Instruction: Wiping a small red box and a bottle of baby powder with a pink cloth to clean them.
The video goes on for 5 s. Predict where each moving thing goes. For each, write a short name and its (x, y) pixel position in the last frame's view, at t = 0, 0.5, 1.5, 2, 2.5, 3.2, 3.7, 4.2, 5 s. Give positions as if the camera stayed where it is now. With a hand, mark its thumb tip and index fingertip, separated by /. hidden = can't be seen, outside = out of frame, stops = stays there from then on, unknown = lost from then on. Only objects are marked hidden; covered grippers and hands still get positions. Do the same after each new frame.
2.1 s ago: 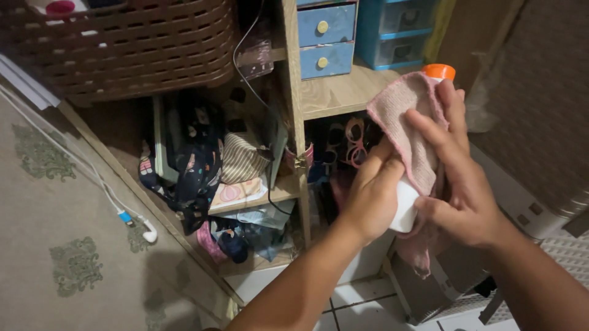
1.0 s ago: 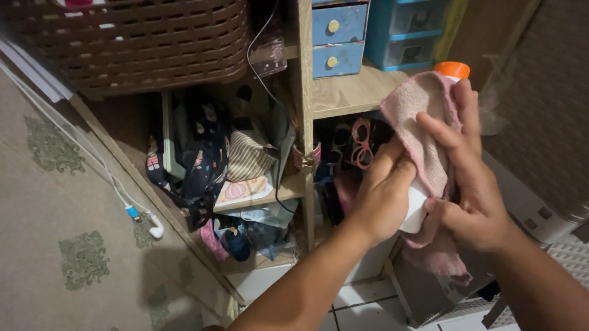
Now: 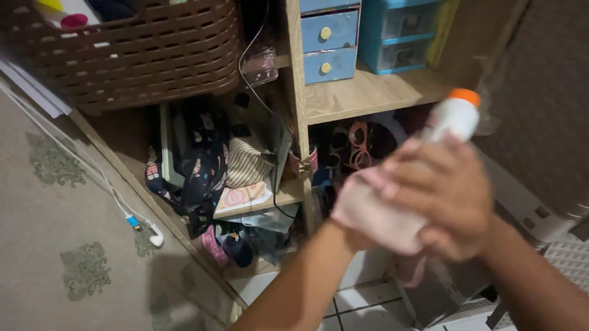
white baby powder bottle with orange cap: (434, 161) (421, 181) (360, 20) (362, 28) stops
pink striped cloth: (387, 213) (466, 190) (447, 201) (448, 208) (429, 236) (426, 218) (413, 194) (416, 203) (422, 208)
left hand: (401, 162)/(423, 153) (412, 170)/(427, 166) (381, 32)/outside (414, 149)/(382, 163) (397, 207)/(399, 182) (380, 168)/(363, 163) (451, 209)/(422, 190) (382, 180)/(408, 145) (391, 176)/(396, 149)
right hand: (408, 219)/(386, 181) (456, 133)/(456, 120) (447, 151)/(443, 120) (422, 178)/(429, 119) (459, 189)/(451, 178) (457, 182)/(468, 159) (458, 156)/(441, 140) (432, 219)/(427, 138) (481, 183)/(469, 129)

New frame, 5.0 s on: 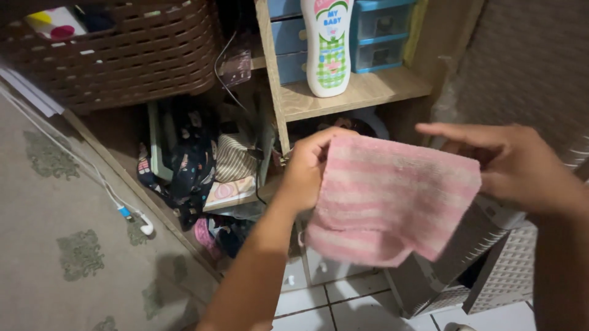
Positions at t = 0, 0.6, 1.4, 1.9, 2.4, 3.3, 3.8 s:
pink striped cloth: (391, 198) (403, 198) (378, 178) (400, 175) (403, 182) (416, 166) (397, 153)
left hand: (361, 169)/(364, 144) (347, 173)/(358, 155) (346, 141)/(346, 129) (352, 143)/(355, 136) (331, 146)/(362, 149) (378, 168)/(380, 152) (364, 154)/(320, 107)
right hand: (445, 174)/(434, 125) (459, 166)/(449, 158) (420, 141)/(404, 139) (434, 140)/(421, 132) (432, 148)/(428, 147) (449, 124)/(443, 123) (425, 172)/(414, 151)

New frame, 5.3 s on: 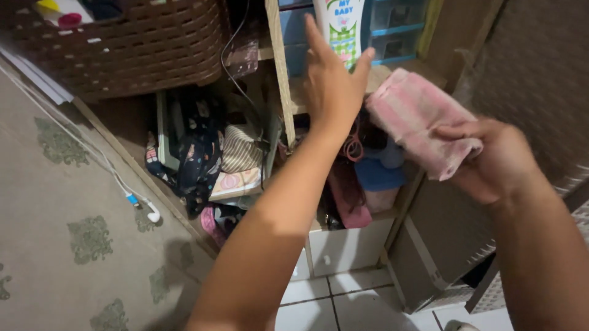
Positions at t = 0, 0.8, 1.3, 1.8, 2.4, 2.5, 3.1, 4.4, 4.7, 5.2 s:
white baby powder bottle with orange cap: (340, 22) (369, 130) (402, 145) (405, 151) (385, 134) (412, 160) (387, 146) (411, 143) (393, 128) (404, 123)
pink striped cloth: (421, 122) (375, 145) (363, 162) (382, 154) (365, 162) (410, 124) (374, 126) (427, 178) (407, 164) (422, 155)
left hand: (371, 53)/(303, 15) (353, 138)/(372, 132) (376, 140)/(393, 146) (376, 159)/(397, 152) (346, 127)/(389, 132) (379, 148)/(407, 135) (365, 147)/(383, 125) (405, 200)/(416, 135) (385, 189)/(394, 121) (403, 181)/(391, 108)
right hand: (445, 126)/(423, 125) (374, 193)/(384, 132) (385, 226)/(364, 179) (397, 209)/(381, 175) (370, 219)/(365, 180) (400, 190)/(396, 144) (374, 182)/(380, 121) unknown

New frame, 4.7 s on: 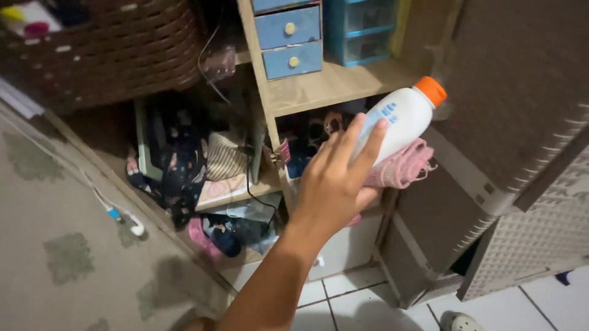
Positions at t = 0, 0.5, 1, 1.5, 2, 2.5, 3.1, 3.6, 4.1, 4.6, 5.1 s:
white baby powder bottle with orange cap: (387, 131) (399, 126) (406, 167) (396, 160) (383, 169) (389, 148) (376, 159) (387, 167) (386, 163) (399, 181) (414, 185)
pink striped cloth: (401, 166) (416, 158) (403, 139) (362, 164) (366, 158) (343, 202) (343, 202) (360, 179) (372, 181) (410, 147) (421, 137)
left hand: (380, 192)/(387, 125) (397, 184)/(384, 112) (383, 167)/(402, 144) (363, 161)/(384, 151) (363, 160)/(389, 164) (359, 140)/(395, 164) (357, 145)/(391, 167) (364, 145)/(391, 138) (368, 150)/(399, 159) (389, 146)/(415, 165) (400, 163)/(424, 173)

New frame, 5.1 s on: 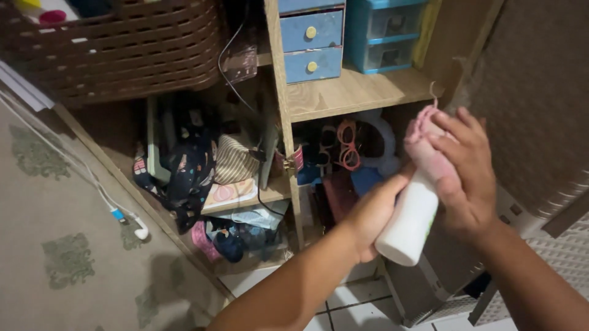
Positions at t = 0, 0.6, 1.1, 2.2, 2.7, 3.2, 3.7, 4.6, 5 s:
white baby powder bottle with orange cap: (419, 195) (418, 189) (412, 189) (411, 186) (414, 181) (412, 176) (419, 183) (397, 174) (392, 169)
pink striped cloth: (429, 147) (442, 131) (435, 133) (428, 139) (437, 132) (422, 144) (430, 135) (391, 147) (356, 205)
left hand: (405, 171)/(429, 182) (401, 170)/(425, 177) (399, 172)/(419, 181) (395, 170)/(407, 145) (404, 176)/(415, 173) (383, 156)/(404, 130) (394, 169)/(413, 158) (367, 160)/(389, 139) (365, 151)/(396, 139)
right hand: (441, 179)/(426, 140) (443, 174)/(432, 128) (440, 168)/(425, 124) (435, 185)/(426, 132) (437, 177)/(429, 128) (424, 197)/(422, 141) (427, 167)/(424, 125) (394, 188)/(385, 141) (357, 240)/(336, 204)

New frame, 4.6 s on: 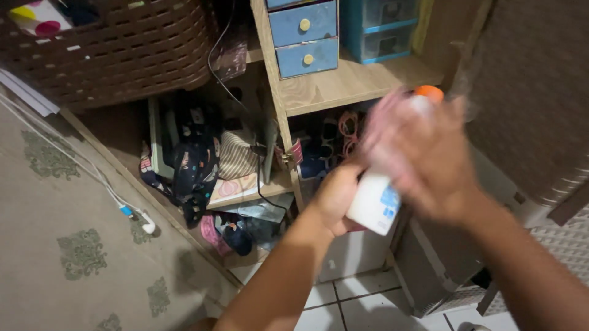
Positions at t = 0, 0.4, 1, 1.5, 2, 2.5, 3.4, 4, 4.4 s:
white baby powder bottle with orange cap: (396, 164) (392, 159) (379, 150) (393, 150) (408, 160) (386, 159) (362, 159) (317, 133) (342, 145)
pink striped cloth: (387, 136) (353, 196) (352, 184) (349, 200) (377, 183) (366, 129) (425, 93) (368, 65) (385, 110)
left hand: (365, 151)/(387, 128) (363, 141)/(395, 128) (359, 143)/(376, 124) (370, 152)/(387, 125) (386, 162)/(404, 135) (369, 151)/(386, 141) (365, 153)/(358, 125) (325, 126)/(313, 127) (343, 134)/(344, 132)
right hand: (390, 178)/(380, 131) (354, 231)/(332, 195) (366, 217)/(345, 183) (357, 247)/(332, 213) (402, 223)/(382, 186) (378, 156)/(364, 130) (418, 121)/(430, 83) (371, 110)/(356, 75) (400, 149)/(399, 95)

